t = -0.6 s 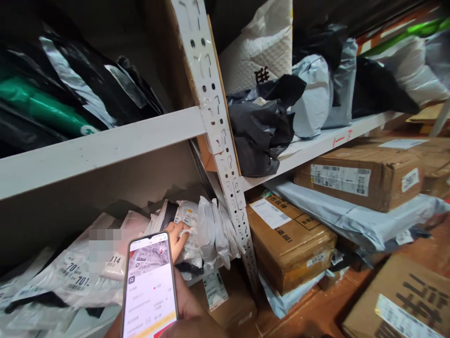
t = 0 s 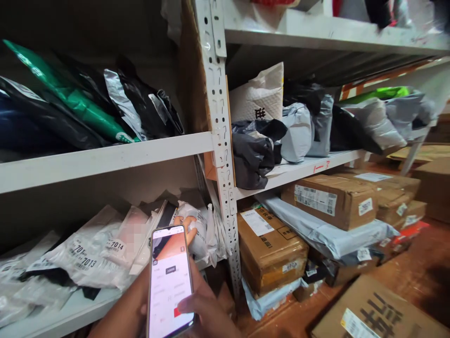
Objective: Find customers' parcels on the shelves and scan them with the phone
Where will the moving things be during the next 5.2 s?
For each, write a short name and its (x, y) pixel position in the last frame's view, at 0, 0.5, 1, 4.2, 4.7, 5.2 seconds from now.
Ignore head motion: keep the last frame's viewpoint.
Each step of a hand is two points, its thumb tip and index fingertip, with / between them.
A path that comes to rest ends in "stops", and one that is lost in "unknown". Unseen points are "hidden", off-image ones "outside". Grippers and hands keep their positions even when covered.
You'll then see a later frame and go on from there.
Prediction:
smartphone with lit screen: (171, 282) (200, 256) (202, 249) (210, 247) stops
small white and black plastic parcel: (175, 232) (164, 231) (163, 230) (167, 229) hidden hidden
right hand: (179, 316)/(172, 250) (207, 255)/(202, 237) (210, 248)/(205, 231) (219, 246)/(213, 229) (219, 247)/(212, 229) (219, 246)/(212, 225)

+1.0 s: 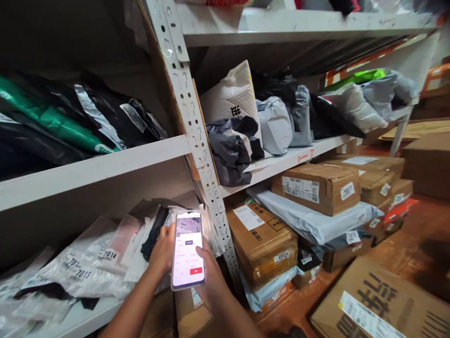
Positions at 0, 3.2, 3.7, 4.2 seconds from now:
left hand: (182, 242)/(180, 234) (187, 221)/(191, 223) unknown
right hand: (195, 247)/(192, 232) (204, 245)/(200, 229) (203, 245)/(199, 229) (204, 245)/(199, 225)

